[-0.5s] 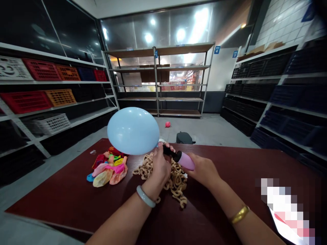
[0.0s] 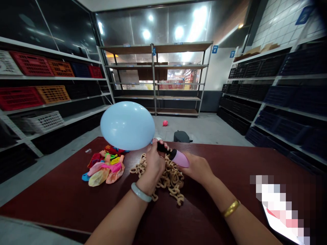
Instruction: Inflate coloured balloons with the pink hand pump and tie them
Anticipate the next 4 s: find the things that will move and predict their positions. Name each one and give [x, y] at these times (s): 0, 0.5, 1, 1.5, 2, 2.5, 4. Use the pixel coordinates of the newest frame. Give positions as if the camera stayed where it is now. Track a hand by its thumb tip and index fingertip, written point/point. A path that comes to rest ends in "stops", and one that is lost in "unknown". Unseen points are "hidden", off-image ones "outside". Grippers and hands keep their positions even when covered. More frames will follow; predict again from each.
light blue balloon: [128, 126] [100, 125] [128, 126] [125, 122] [108, 127] [129, 126] [130, 127]
pink hand pump: [179, 158] [184, 156] [182, 158] [182, 157] [186, 156] [181, 159] [183, 160]
left hand: [157, 138]/[158, 142] [135, 131]/[137, 134] [160, 139]/[161, 142] [153, 136]/[153, 139] [139, 133]/[142, 137] [164, 142]/[164, 145] [163, 142]/[163, 144]
right hand: [178, 166]/[181, 155] [185, 164]/[187, 153] [180, 166]/[184, 156] [181, 167]/[184, 157] [188, 165]/[190, 157] [179, 167]/[184, 158] [180, 167]/[184, 157]

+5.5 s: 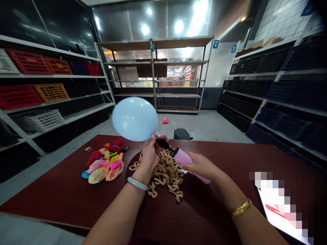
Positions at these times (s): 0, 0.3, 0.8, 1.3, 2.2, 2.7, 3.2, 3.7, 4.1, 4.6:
light blue balloon: [135, 119] [138, 122] [141, 123] [142, 124] [206, 124] [201, 117] [177, 107] [154, 111] [160, 105] [155, 119]
pink hand pump: [184, 160] [185, 158] [185, 161] [200, 157] [211, 171] stops
beige balloon clip: hidden hidden hidden hidden hidden hidden hidden hidden [178, 144] [160, 152]
left hand: [156, 134]/[159, 137] [159, 136]/[160, 139] [160, 137]/[163, 140] [158, 137]/[160, 141] [186, 153]/[186, 161] [186, 157]/[185, 157] [162, 137]/[161, 141] [158, 135]/[157, 138] [154, 136]/[153, 139] [160, 138]/[159, 140]
right hand: [182, 166]/[183, 160] [181, 165]/[184, 155] [180, 165]/[180, 154] [197, 160]/[199, 154] [189, 150]/[185, 152] [190, 149]/[189, 147] [181, 157]/[179, 157] [175, 158]/[174, 157] [181, 129]/[182, 136] [161, 150]/[161, 151]

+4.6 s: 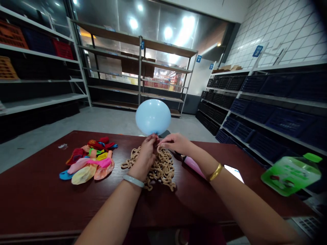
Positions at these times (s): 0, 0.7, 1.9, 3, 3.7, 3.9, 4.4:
light blue balloon: [153, 117] [167, 122] [171, 111] [170, 123] [166, 120] [168, 120] [169, 118]
beige balloon clip: [159, 148] hidden hidden [168, 145] [172, 145] stops
left hand: [158, 135]/[156, 137] [164, 138]/[163, 142] [162, 140]/[157, 140] [169, 144]/[171, 144] [171, 143]/[174, 143] stops
right hand: [161, 145]/[160, 147] [163, 137]/[164, 138] unknown

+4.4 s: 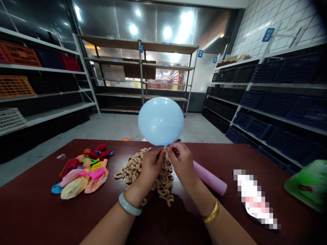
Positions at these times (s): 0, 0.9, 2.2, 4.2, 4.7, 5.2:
bright pink balloon: [97, 174] [97, 174] [97, 174] [97, 174] [93, 176] [135, 141]
left hand: [165, 151]/[169, 150] [165, 151]/[167, 151] [168, 151]/[170, 156] [152, 149]/[156, 143] [138, 147]/[140, 140] [124, 143]/[120, 133]
right hand: [169, 149]/[170, 151] [166, 151]/[167, 150] [174, 147]/[175, 148] [136, 141]/[137, 140] [96, 185]/[97, 176] [128, 137]/[131, 140]

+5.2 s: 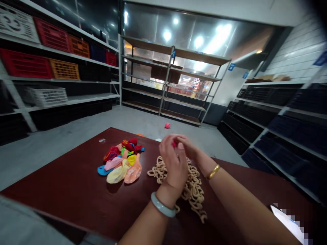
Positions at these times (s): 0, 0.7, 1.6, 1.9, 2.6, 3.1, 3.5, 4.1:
pink hand pump: [259, 202] [259, 202] [218, 175] [214, 180] [216, 180] [224, 181] [210, 173] [210, 173]
bright pink balloon: [174, 144] [216, 161] [176, 148] [179, 150] [191, 154] [189, 152] [173, 146] [169, 142]
left hand: [180, 146]/[177, 135] [208, 171]/[210, 169] [179, 147]/[181, 146] [185, 149]/[188, 148] [203, 156]/[201, 156] [201, 155]/[201, 155] [177, 143]/[181, 145] [178, 143]/[177, 142]
right hand: [171, 139]/[172, 142] [224, 158]/[219, 155] [209, 175]/[213, 166] [205, 181]/[207, 172] [207, 179]/[209, 170] [207, 184]/[208, 171] [204, 181]/[203, 166] [205, 181]/[203, 168]

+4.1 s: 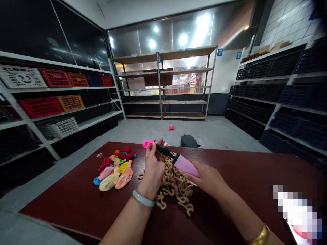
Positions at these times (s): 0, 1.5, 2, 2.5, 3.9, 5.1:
bright pink balloon: [148, 144] [150, 136] [149, 145] [126, 138] [148, 144] [148, 142]
left hand: [155, 143]/[155, 143] [162, 143]/[165, 145] [160, 142]/[162, 144] [139, 138]/[140, 141] [159, 142]/[163, 148] [164, 147]/[166, 153]
right hand: [187, 174]/[188, 162] [186, 177]/[185, 168] [185, 179]/[182, 166] [192, 181]/[186, 170] [189, 181]/[185, 167] [188, 179]/[192, 172]

